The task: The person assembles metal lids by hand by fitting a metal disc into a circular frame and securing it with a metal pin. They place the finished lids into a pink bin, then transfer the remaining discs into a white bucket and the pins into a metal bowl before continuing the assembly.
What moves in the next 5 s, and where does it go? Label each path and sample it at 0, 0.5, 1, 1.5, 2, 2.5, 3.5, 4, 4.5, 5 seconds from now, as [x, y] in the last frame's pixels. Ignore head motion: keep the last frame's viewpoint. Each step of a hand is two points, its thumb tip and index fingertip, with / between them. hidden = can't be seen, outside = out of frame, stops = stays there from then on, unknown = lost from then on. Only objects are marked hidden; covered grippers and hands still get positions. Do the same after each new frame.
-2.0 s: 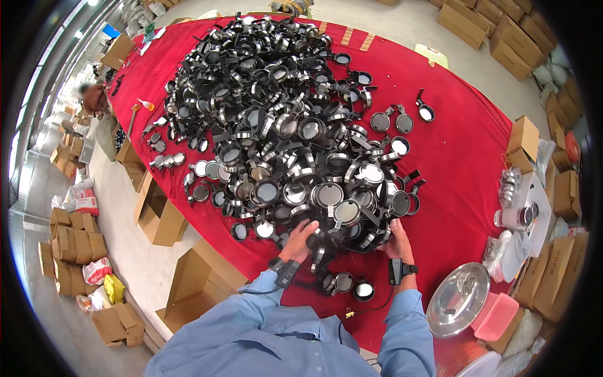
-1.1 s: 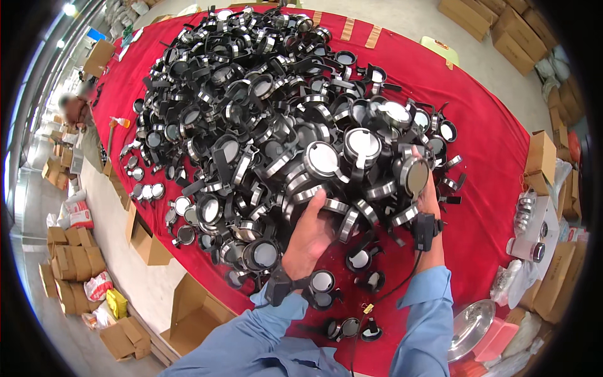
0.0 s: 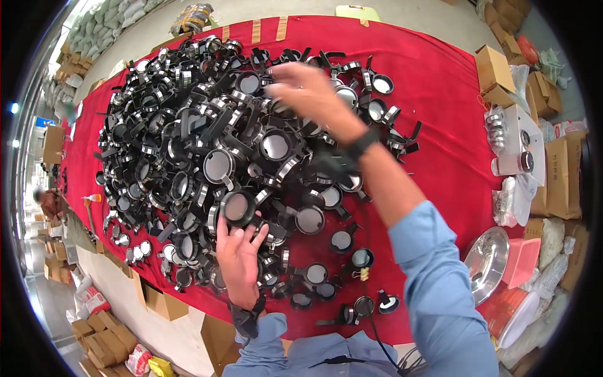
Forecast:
bunch of black and steel lids: [269, 156] [284, 153] [288, 143] [284, 142] [281, 145] [265, 190] stops
steel-topped lid with black handle: [364, 306] [364, 306] [364, 306] [364, 306] [364, 306] [364, 306] [364, 306] [364, 306] [327, 281] [307, 262]
black round lid with metal disc: [388, 303] [388, 303] [388, 303] [388, 303] [388, 303] [388, 303] [388, 303] [388, 303] [348, 272] [296, 213]
left hand: [241, 232]/[232, 205] [314, 261]/[308, 248] [308, 224]/[321, 222] [297, 197]/[311, 187] [299, 191]/[305, 176] [311, 206]/[313, 203] [304, 230]/[313, 219] [305, 318]/[307, 317] [308, 290]/[318, 287] [306, 257]/[317, 252]
right hand: [280, 86]/[282, 69] [379, 98]/[385, 86] [334, 79]/[326, 75] [252, 114]/[264, 68] [367, 75]/[366, 75] [433, 118]/[435, 117] [381, 119]/[382, 98] [409, 309]/[414, 296] [358, 276]/[363, 262] [307, 223]/[313, 210]

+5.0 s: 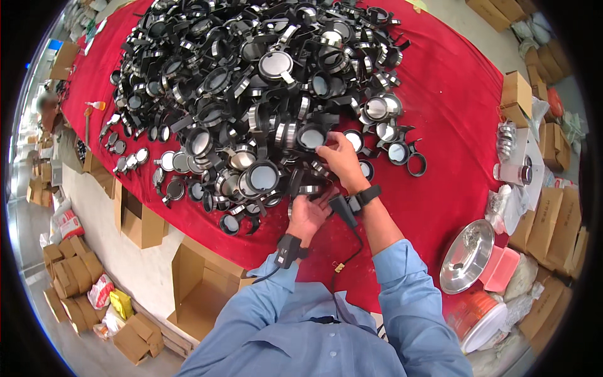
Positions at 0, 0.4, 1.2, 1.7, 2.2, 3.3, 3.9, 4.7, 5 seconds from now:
steel-topped lid with black handle: [309, 189] [315, 222] [369, 265] [347, 247] [328, 231] [336, 250] [330, 243] stops
steel-topped lid with black handle: [364, 171] [373, 175] [381, 172] [381, 172] [369, 165] [370, 223] [377, 214] [357, 237] [355, 236]
black round lid with metal disc: [311, 138] [324, 143] stops
left hand: [308, 187]/[318, 184] [323, 224]/[331, 222] [349, 270]/[366, 269] [340, 272]/[346, 255] [327, 256]/[333, 241] [333, 270]/[338, 257] [327, 260]/[333, 251] [327, 261]/[330, 245] [325, 260]/[328, 244]
right hand: [321, 147]/[326, 140] [379, 180]/[377, 173] [381, 258]/[372, 258] [389, 182]/[396, 177] [374, 154]/[383, 153] [392, 220]/[392, 208] [367, 241]/[363, 237] [338, 267]/[334, 258] [337, 266]/[332, 257]

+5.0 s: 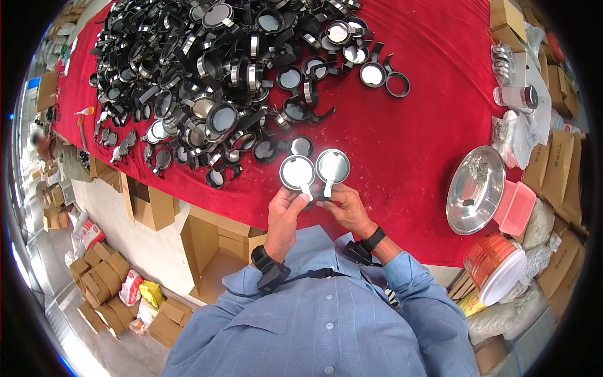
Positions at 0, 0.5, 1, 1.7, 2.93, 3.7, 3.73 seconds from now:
bunch of black and steel lids: [245, 42] [245, 42] [245, 42] [245, 42] [231, 69] [258, 65] [258, 65]
steel-topped lid with black handle: [297, 172] [305, 166] [298, 158] hidden hidden hidden hidden
steel-topped lid with black handle: [333, 166] [335, 158] [304, 120] hidden hidden hidden hidden
left hand: [304, 196]/[306, 180] [313, 183]/[314, 174] [294, 142]/[292, 130] [199, 172]/[214, 173] [208, 139]/[216, 141] [301, 250]/[299, 245] [302, 253]/[300, 249]
right hand: [321, 204]/[314, 193] [323, 196]/[327, 191] [328, 131]/[320, 117] [286, 144]/[295, 136] [286, 96]/[293, 93] [340, 222]/[336, 219] [345, 225]/[341, 222]

